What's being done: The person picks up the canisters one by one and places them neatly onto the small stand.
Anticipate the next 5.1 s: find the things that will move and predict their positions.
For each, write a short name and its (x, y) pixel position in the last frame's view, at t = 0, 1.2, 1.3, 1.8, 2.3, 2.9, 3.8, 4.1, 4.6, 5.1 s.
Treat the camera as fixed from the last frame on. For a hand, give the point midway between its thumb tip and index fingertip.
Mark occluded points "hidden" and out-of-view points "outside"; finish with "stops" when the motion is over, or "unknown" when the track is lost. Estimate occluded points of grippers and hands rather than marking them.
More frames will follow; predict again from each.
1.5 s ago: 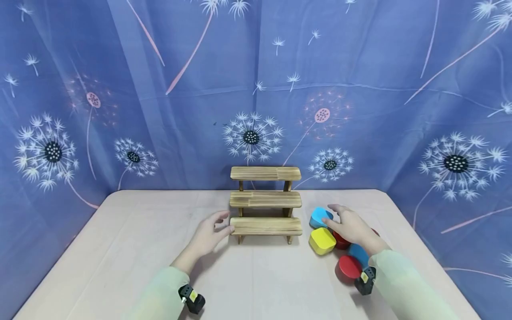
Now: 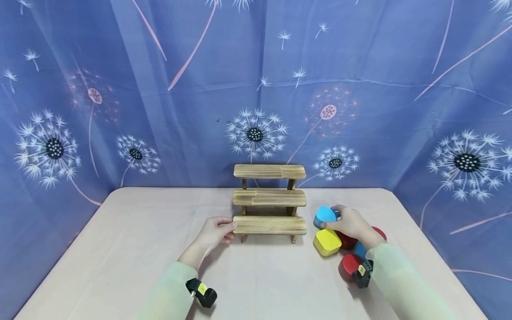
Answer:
light blue square canister: (325, 217) (327, 206) (327, 204) (329, 198) (328, 193) (323, 184) (315, 177) (311, 175) (305, 173) (297, 169)
right hand: (329, 217) (332, 203) (332, 202) (335, 196) (333, 190) (328, 181) (320, 172) (316, 170) (310, 168) (302, 166)

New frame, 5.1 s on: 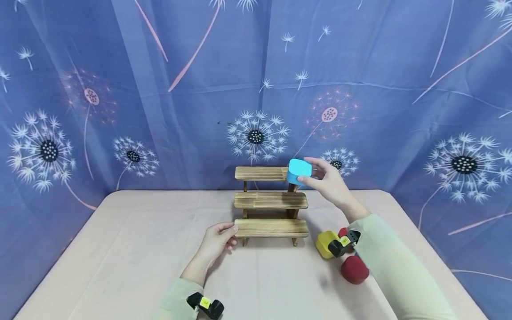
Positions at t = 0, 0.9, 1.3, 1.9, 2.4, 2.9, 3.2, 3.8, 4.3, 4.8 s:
light blue square canister: (299, 172) (286, 168) (280, 166) (269, 165) (263, 165) (256, 164) (253, 165) stops
right hand: (304, 168) (291, 164) (286, 162) (275, 159) (269, 159) (262, 158) (260, 159) (257, 161) (258, 161) (259, 164)

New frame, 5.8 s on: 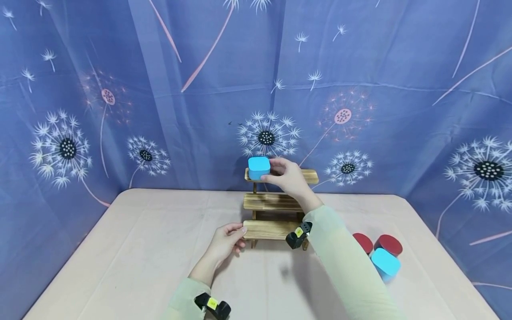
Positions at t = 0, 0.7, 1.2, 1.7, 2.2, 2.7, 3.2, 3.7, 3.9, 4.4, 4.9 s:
right hand: (267, 168) (265, 166) (266, 166) (268, 167) (276, 171) (283, 178) (287, 185) (294, 191) (295, 194) (300, 201) (305, 207)

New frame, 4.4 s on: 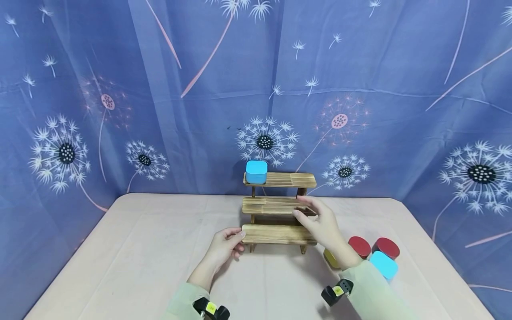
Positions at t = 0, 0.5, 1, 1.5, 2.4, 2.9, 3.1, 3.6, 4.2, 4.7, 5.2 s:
yellow square canister: (332, 257) (332, 257) (332, 257) (332, 257) (332, 257) (332, 257) (332, 257) (332, 257) (332, 257) (340, 250) (339, 249)
right hand: (299, 205) (303, 210) (309, 216) (314, 221) (329, 229) (334, 234) (336, 235) (338, 237) (338, 240) (338, 243) (336, 245)

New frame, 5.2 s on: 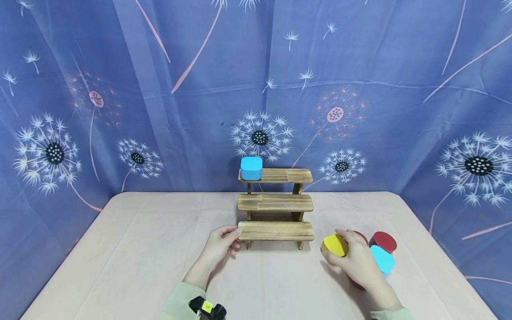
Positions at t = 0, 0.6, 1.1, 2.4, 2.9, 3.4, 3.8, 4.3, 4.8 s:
yellow square canister: (334, 247) (334, 248) (334, 246) (335, 240) (336, 237) (339, 233) (340, 229) (343, 222) (340, 214)
right hand: (333, 241) (333, 244) (333, 243) (334, 236) (337, 234) (339, 229) (341, 224) (343, 218) (341, 210)

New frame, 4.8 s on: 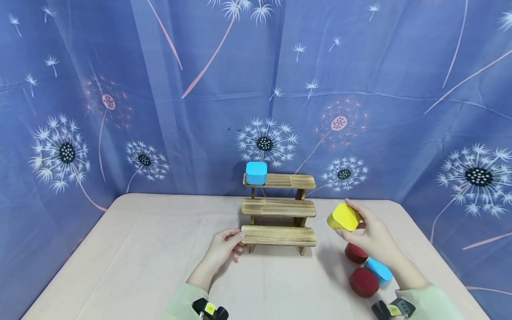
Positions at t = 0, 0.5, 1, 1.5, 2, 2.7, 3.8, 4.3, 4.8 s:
yellow square canister: (343, 219) (338, 211) (335, 203) (330, 200) (328, 199) (325, 196) (309, 182) (304, 181) (297, 178)
right hand: (344, 215) (340, 209) (335, 201) (331, 197) (329, 196) (326, 193) (312, 181) (307, 179) (301, 176)

